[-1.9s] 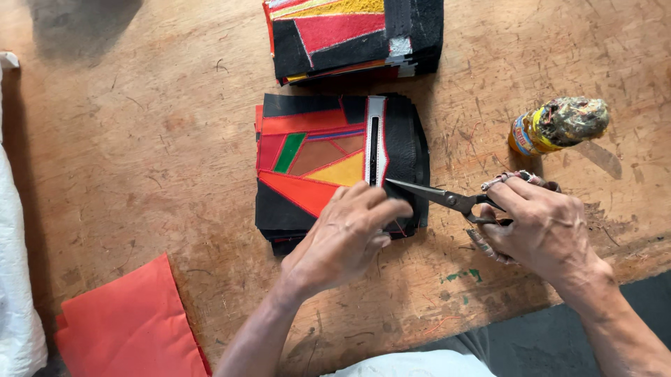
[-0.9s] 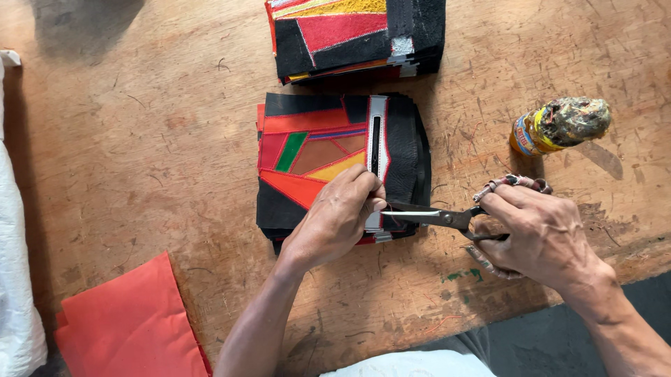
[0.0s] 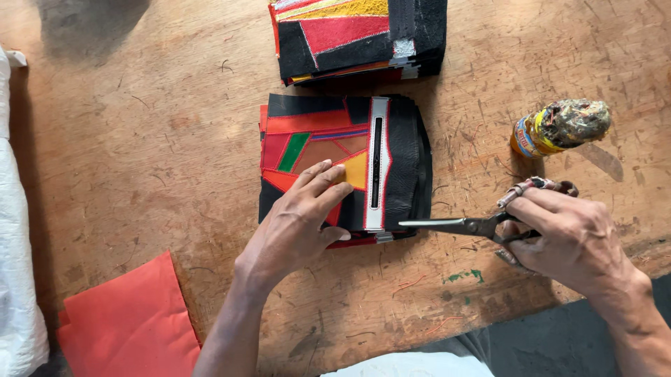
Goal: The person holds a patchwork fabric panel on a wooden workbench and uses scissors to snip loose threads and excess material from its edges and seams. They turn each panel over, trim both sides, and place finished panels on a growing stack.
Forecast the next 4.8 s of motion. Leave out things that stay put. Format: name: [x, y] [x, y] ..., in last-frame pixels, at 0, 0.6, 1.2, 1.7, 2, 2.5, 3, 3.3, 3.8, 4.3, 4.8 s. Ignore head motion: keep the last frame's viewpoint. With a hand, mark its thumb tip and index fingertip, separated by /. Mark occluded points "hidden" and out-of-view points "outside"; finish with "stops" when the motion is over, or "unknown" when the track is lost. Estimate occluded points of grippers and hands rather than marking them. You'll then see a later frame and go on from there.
large metal scissors with cloth-wrapped handles: [478, 226] [509, 186] [466, 201] [457, 193] [449, 183] [439, 176] [456, 180] [461, 182] [451, 190] [444, 185] [446, 188]
patchwork panel with blue stripe and yellow triangle: [339, 163] [275, 195] [334, 198] stops
left hand: [345, 238]/[349, 187] [207, 166]/[228, 131] [359, 144]/[359, 138] [376, 137]/[368, 140] [370, 136]/[360, 139] [374, 134]/[363, 140] [378, 199]/[384, 209] [362, 179]/[379, 166] [367, 153]/[363, 151] [338, 124]/[341, 127] [303, 216]/[257, 194]
right hand: [506, 226]/[514, 210] [509, 207]/[531, 203] [488, 228]/[500, 197] [474, 218]/[497, 196] [467, 210]/[487, 179] [458, 194]/[478, 186] [476, 206]/[493, 179] [476, 212]/[494, 179] [476, 214]/[485, 181] [463, 206]/[480, 200] [455, 215]/[473, 212]

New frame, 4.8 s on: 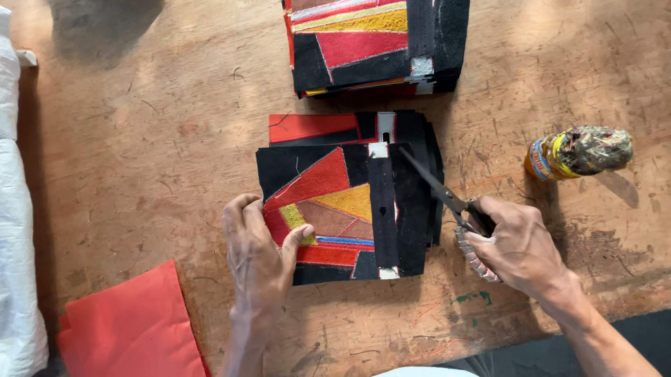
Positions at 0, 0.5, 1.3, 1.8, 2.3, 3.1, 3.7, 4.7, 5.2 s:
large metal scissors with cloth-wrapped handles: [454, 203] [504, 202] [492, 204] [492, 207] [477, 219] [473, 215] [485, 231] [475, 233] [471, 229]
patchwork panel with blue stripe and yellow triangle: [342, 214] [325, 63] [380, 31] stops
patchwork panel with black stripe on red and yellow triangle: [338, 129] [338, 129] [338, 129] [338, 129] [353, 189] [353, 185] [352, 186] [350, 184] [347, 182]
left hand: [308, 227]/[264, 203] [231, 91]/[211, 83] [267, 125]/[223, 91] [329, 142]/[318, 105] [387, 194]/[385, 194] [393, 209]/[397, 193] [394, 199]/[389, 194] [380, 197]/[394, 197] [378, 193]/[385, 186]
right hand: [462, 231]/[480, 229] [487, 223]/[498, 230] [481, 224]/[497, 229] [480, 224]/[497, 228] [495, 245]/[502, 218] [491, 243]/[497, 216] [504, 255]/[511, 209] [494, 253]/[506, 220] [495, 253]/[503, 213]

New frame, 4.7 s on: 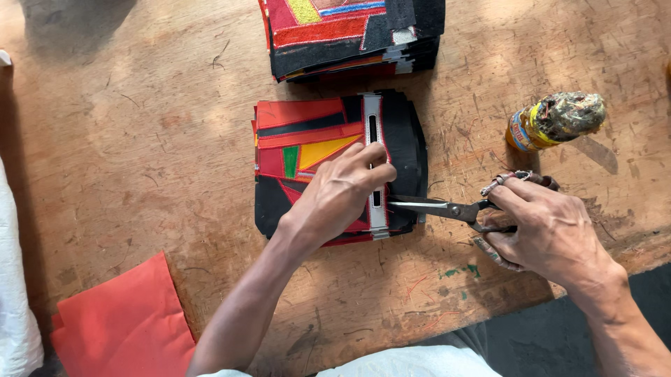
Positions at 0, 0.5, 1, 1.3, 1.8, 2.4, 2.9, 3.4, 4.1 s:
large metal scissors with cloth-wrapped handles: [463, 212] [460, 207] [451, 202] [460, 198] [463, 209] [465, 213] [478, 210] [450, 214] [480, 185]
left hand: [367, 180]/[381, 180] [365, 175]/[371, 168] [380, 180]/[380, 180] [376, 250]/[380, 242] [369, 197]/[372, 193] [369, 201]/[376, 198] [389, 207]/[383, 207] [382, 199]/[376, 199] [342, 208]/[352, 194]
right hand: [483, 230]/[492, 196] [484, 229]/[490, 189] [473, 208]/[486, 197] [485, 214]/[488, 185] [484, 225]/[493, 197] [491, 224]/[493, 192] [507, 222]/[511, 194] [474, 213]/[485, 205] [503, 193]/[514, 181]

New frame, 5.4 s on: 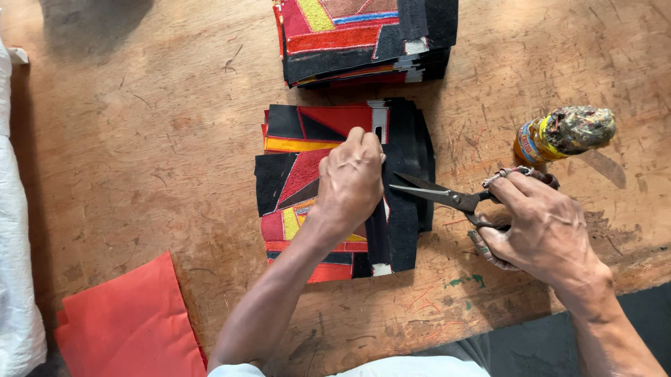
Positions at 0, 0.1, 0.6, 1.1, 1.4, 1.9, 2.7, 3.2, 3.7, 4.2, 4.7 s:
large metal scissors with cloth-wrapped handles: [463, 201] [461, 199] [439, 185] [457, 192] [458, 196] [445, 197] [442, 208] [491, 198] [513, 193] [495, 198] [475, 208]
patchwork panel with black stripe on red and yellow triangle: [338, 216] [336, 216] [336, 217] [337, 216] [336, 216] [334, 216] [339, 217] [351, 213] outside [365, 13] [365, 13]
patchwork panel with yellow, brown and white stripes: [333, 129] [333, 129] [333, 129] [333, 129] [333, 129] [333, 129] [333, 129] [343, 131] [351, 172] [355, 175] [349, 180]
left hand: [379, 151]/[369, 155] [378, 150]/[368, 155] [375, 154]/[364, 159] [333, 166]/[331, 168] [374, 195]/[364, 199] [363, 177]/[355, 184] [297, 208]/[248, 188] [287, 212]/[267, 205] outside [364, 127]/[357, 104] [379, 196]/[377, 190]
right hand: [482, 223]/[493, 189] [479, 216]/[489, 185] [463, 195]/[474, 179] [478, 212]/[489, 187] [475, 214]/[487, 183] [471, 207]/[477, 180] [461, 222]/[475, 218] [475, 207]/[491, 214] [489, 208]/[497, 211] [477, 211]/[489, 213] [471, 220]/[487, 212]

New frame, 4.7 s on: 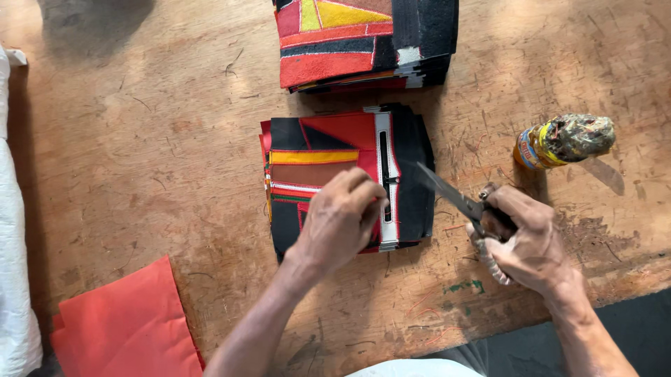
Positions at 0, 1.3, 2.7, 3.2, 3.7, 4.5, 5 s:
large metal scissors with cloth-wrapped handles: [474, 213] [458, 223] [471, 228] [451, 232] [481, 206] [487, 210] [456, 209]
patchwork panel with yellow, brown and white stripes: [348, 183] [339, 179] [337, 181] [339, 181] [342, 179] [334, 215] [334, 215]
left hand: [379, 201]/[376, 195] [364, 209]/[369, 206] [384, 217]/[380, 218] [387, 208]/[378, 210] [360, 237]/[368, 207] [347, 156]/[349, 142] [384, 159]/[374, 160]
right hand: [470, 225]/[486, 217] [491, 230]/[491, 210] [496, 245]/[505, 211] [483, 238]/[483, 221] [502, 216]/[515, 206] [506, 234]/[514, 202] [476, 230]/[487, 196]

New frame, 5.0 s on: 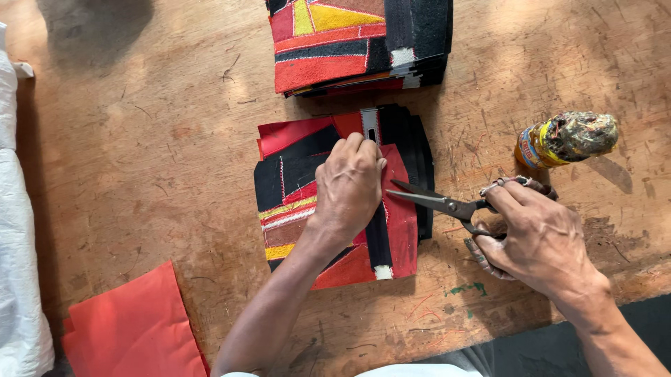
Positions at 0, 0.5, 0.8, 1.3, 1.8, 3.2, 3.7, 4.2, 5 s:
large metal scissors with cloth-wrapped handles: [459, 209] [441, 190] [444, 187] [458, 192] [448, 199] [503, 210] [490, 198] [480, 211] [455, 213]
patchwork panel with yellow, brown and white stripes: [335, 217] [335, 216] [337, 217] [335, 216] [335, 217] [335, 105] [352, 17] stops
left hand: [384, 160]/[374, 162] [370, 156]/[361, 158] [376, 164]/[368, 166] [380, 199]/[365, 197] [363, 186]/[358, 194] [228, 167]/[216, 152] [318, 88]/[311, 75] [379, 205]/[382, 199] [371, 196]/[373, 196]
right hand: [480, 231]/[490, 196] [462, 211]/[472, 184] [468, 204]/[480, 191] [475, 216]/[489, 182] [472, 214]/[480, 181] [488, 208]/[499, 212] [477, 213]/[494, 217] [493, 232]/[502, 203] [485, 223]/[488, 203]

